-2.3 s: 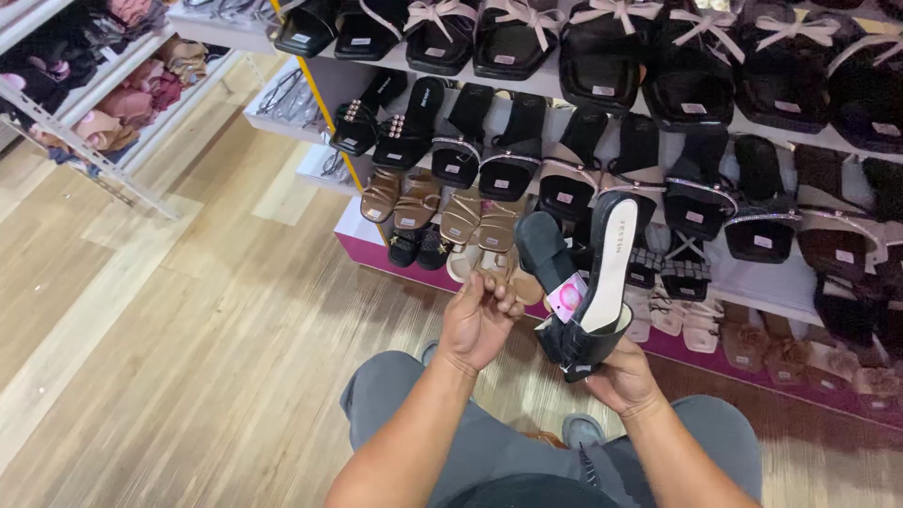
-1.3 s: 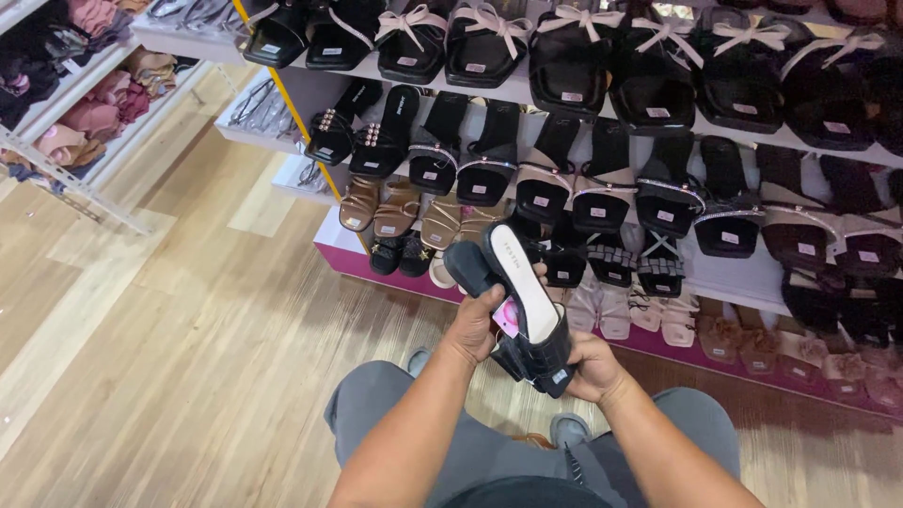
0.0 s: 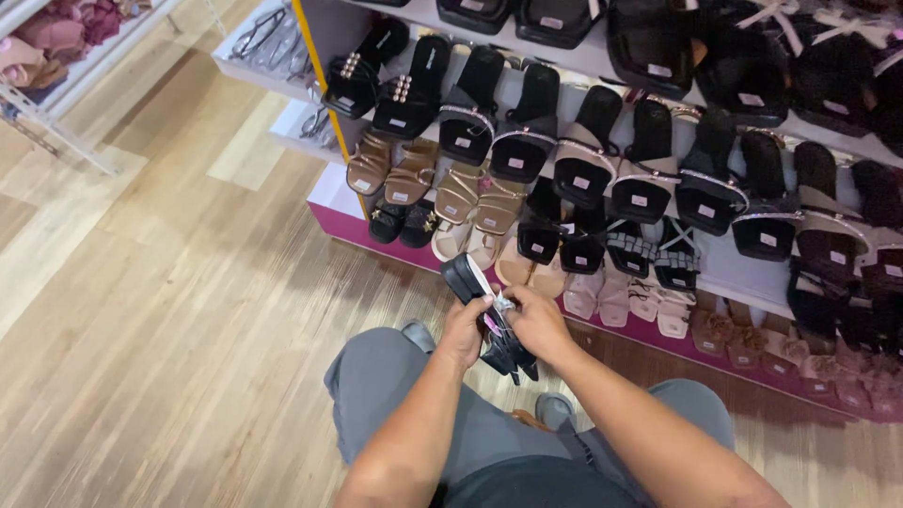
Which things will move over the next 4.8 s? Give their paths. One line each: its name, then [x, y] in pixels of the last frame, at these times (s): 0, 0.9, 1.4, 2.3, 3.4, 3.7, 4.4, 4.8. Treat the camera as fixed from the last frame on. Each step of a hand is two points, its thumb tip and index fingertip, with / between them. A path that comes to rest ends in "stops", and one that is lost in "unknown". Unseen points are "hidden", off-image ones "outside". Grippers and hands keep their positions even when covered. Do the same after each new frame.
pair of black sandals with cream insoles: [490, 319] [494, 339] [495, 341] [477, 330] [489, 326] [495, 320] [539, 333] [526, 325]
small crumpled white wipe: [504, 301] [479, 281] [477, 282] [486, 336] [497, 294] [509, 303] [526, 258] [522, 315]
left hand: [496, 301]/[491, 287] [460, 293]/[492, 289] [464, 292]/[495, 287] [447, 289]/[483, 289] [463, 274]/[482, 275] [469, 272]/[489, 273] [521, 269]/[542, 275] [507, 261]/[528, 273]
right hand: [505, 311]/[501, 296] [486, 282]/[477, 273] [487, 282]/[478, 273] [493, 340]/[495, 332] [502, 296]/[500, 289] [515, 307]/[516, 298] [539, 260]/[534, 251] [535, 320]/[535, 316]

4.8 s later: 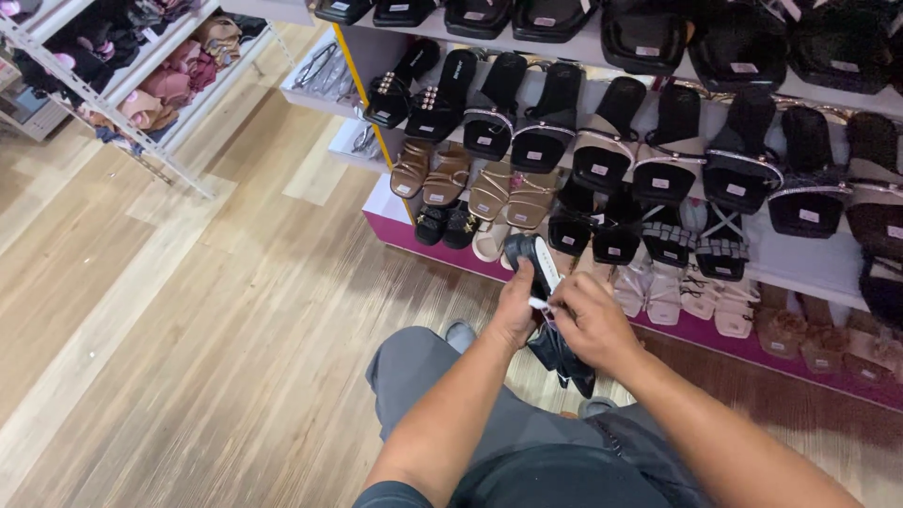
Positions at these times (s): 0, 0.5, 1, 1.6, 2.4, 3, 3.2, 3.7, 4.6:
pair of black sandals with cream insoles: [549, 316] [554, 318] [556, 317] [552, 320] [556, 325] [558, 322] [559, 334] stops
small crumpled white wipe: [539, 303] [548, 301] [541, 270] [543, 281] [548, 279] [565, 279] [569, 280] [559, 280] [564, 266]
left hand: [527, 255]/[550, 266] [528, 252]/[555, 265] [518, 251]/[561, 260] [531, 251]/[530, 248] [537, 257]/[534, 247] [553, 264]/[544, 234] [555, 274]/[548, 250] [552, 282]/[544, 258] [553, 279]/[543, 256]
right hand: [553, 308]/[552, 304] [564, 304]/[559, 295] [554, 274]/[551, 263] [552, 283]/[553, 275] [557, 283]/[555, 274] [572, 280]/[567, 264] [576, 280]/[568, 261] [566, 282]/[557, 269] [565, 273]/[557, 255]

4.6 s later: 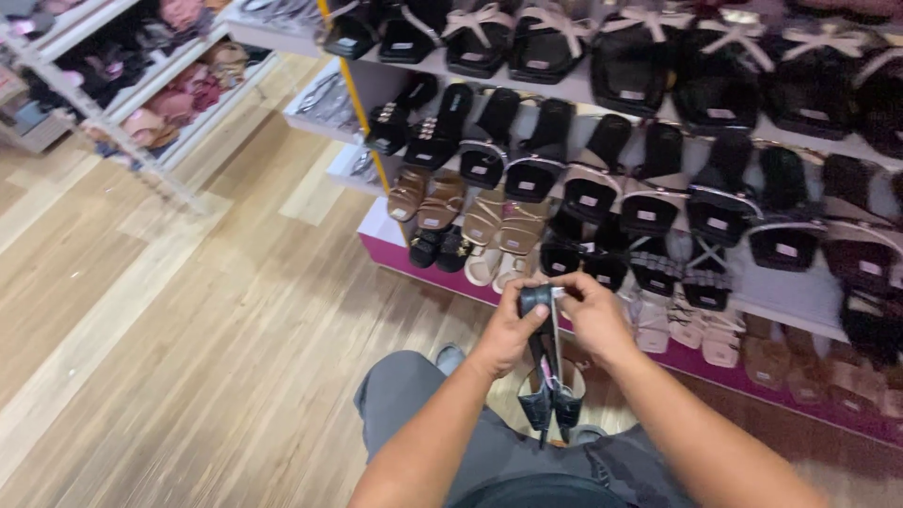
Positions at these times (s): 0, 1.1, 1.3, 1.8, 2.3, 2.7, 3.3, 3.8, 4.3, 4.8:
pair of black sandals with cream insoles: [547, 363] [560, 347] [567, 352] [566, 354] [562, 334] [571, 331] [582, 315] [581, 317] [589, 320] [597, 323]
small crumpled white wipe: [557, 292] [566, 335] [565, 321] [570, 310] [576, 332] [586, 319] hidden hidden [633, 271] [626, 272]
left hand: [546, 305]/[536, 281] [551, 289]/[539, 267] [556, 294]/[544, 271] [556, 295]/[545, 274] [547, 273]/[535, 254] [560, 268]/[546, 247] [589, 271]/[567, 245] [578, 278]/[569, 256] [596, 285]/[574, 269] [603, 303]/[580, 259]
right hand: [558, 298]/[551, 281] [569, 341]/[566, 333] [568, 322]/[564, 313] [576, 313]/[569, 301] [583, 335]/[577, 326] [592, 322]/[588, 312] [573, 324]/[593, 291] [571, 296]/[588, 297] [631, 284]/[631, 259] [626, 279]/[622, 267]

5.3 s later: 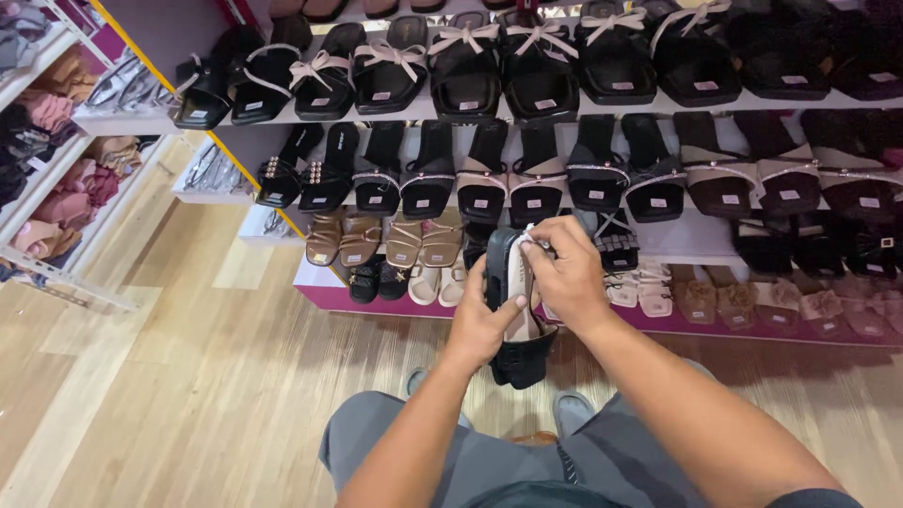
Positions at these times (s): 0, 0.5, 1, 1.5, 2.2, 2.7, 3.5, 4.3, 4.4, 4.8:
pair of black sandals with cream insoles: [516, 308] [505, 310] [501, 302] [499, 303] [515, 318] [479, 301] [455, 293] [455, 283] stops
small crumpled white wipe: [526, 236] [509, 256] [511, 247] [502, 253] [522, 264] [515, 286] [483, 294] [517, 297] [511, 311] [506, 308]
left hand: [523, 295]/[493, 250] [520, 301]/[483, 256] [515, 307]/[481, 261] [513, 310]/[483, 264] [503, 290]/[486, 263] [452, 272]/[447, 269] [438, 266]/[428, 266] [422, 263]/[409, 259] [425, 263]/[411, 259] [417, 267]/[406, 263]
right hand: [529, 242]/[529, 236] [509, 274]/[510, 271] [513, 251]/[510, 246] [507, 259]/[506, 253] [523, 272]/[521, 262] [525, 293]/[517, 284] [490, 299]/[484, 296] [526, 306]/[516, 299] [516, 316]/[509, 307] [511, 327]/[508, 325]

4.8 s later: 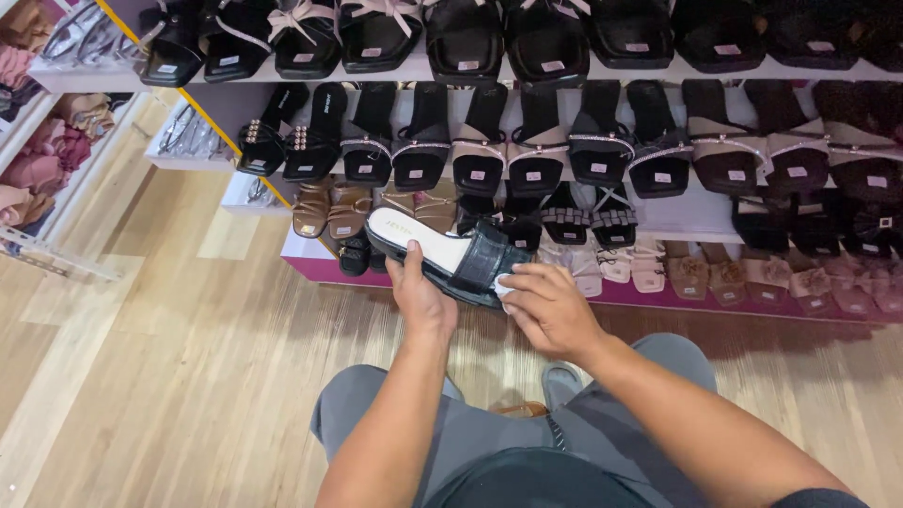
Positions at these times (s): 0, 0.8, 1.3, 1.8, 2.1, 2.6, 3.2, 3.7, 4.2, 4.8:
pair of black sandals with cream insoles: [447, 258] [453, 265] [453, 270] [455, 271] [457, 274] [442, 321] [441, 312] [430, 312] [431, 312] [442, 316]
small crumpled white wipe: [502, 285] [531, 267] [535, 280] [535, 283] [520, 297] [501, 334] [478, 300] [472, 298] [465, 300] [482, 313]
left hand: [410, 241]/[399, 237] [419, 253]/[404, 247] [422, 255]/[410, 244] [410, 253]/[402, 243] [417, 258]/[410, 262] [421, 291]/[431, 293] [425, 286]/[425, 286] [416, 283]/[397, 288] [425, 284]/[403, 288] [427, 290]/[405, 294]
right hand: [507, 305]/[504, 303] [521, 276]/[532, 273] [525, 286]/[528, 273] [520, 290]/[518, 265] [515, 305]/[511, 275] [493, 341]/[483, 320] [485, 307]/[475, 295] [471, 306]/[465, 291] [470, 315]/[466, 313] [493, 323]/[485, 321]

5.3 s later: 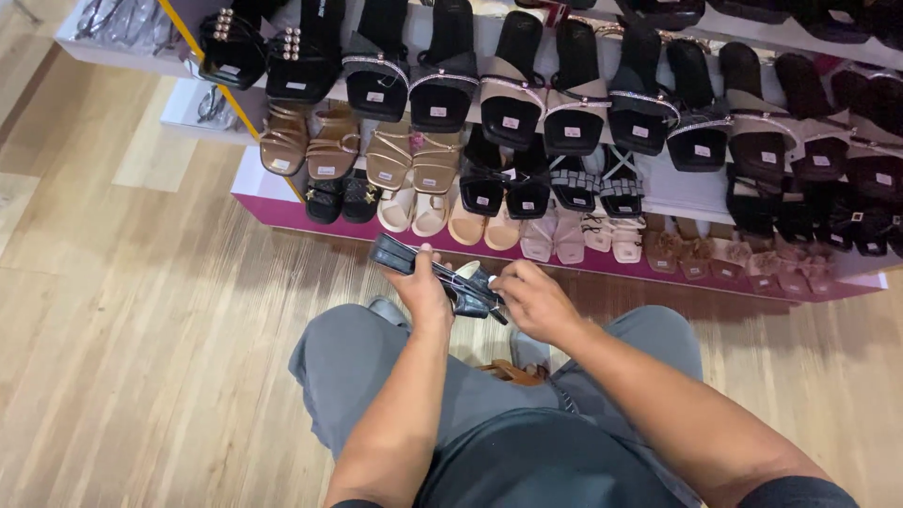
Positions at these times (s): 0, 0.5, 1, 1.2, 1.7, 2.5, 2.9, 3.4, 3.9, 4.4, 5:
pair of black sandals with cream insoles: [439, 278] [439, 277] [436, 277] [439, 277] [435, 276] [432, 249] [439, 245] [463, 242] [478, 242] [489, 237] [492, 238]
small crumpled white wipe: [494, 282] [510, 280] [507, 279] [498, 270] [496, 266] [505, 235] [512, 232] [537, 237] [553, 238] [557, 237] [565, 240]
left hand: [429, 246]/[394, 250] [431, 247]/[398, 248] [426, 253]/[395, 258] [430, 254]/[396, 257] [424, 249]/[388, 255] [414, 205]/[381, 214] [425, 204]/[387, 214] [449, 208]/[410, 214] [462, 206]/[423, 213] [483, 196]/[440, 202] [510, 202]/[451, 196]
right hand: [503, 292]/[493, 288] [497, 284]/[498, 271] [494, 281]/[499, 270] [495, 282]/[499, 277] [498, 275]/[499, 277] [497, 262]/[498, 249] [502, 260]/[504, 251] [526, 265]/[531, 260] [539, 264]/[543, 254] [544, 264]/[548, 258] [559, 259]/[562, 257]

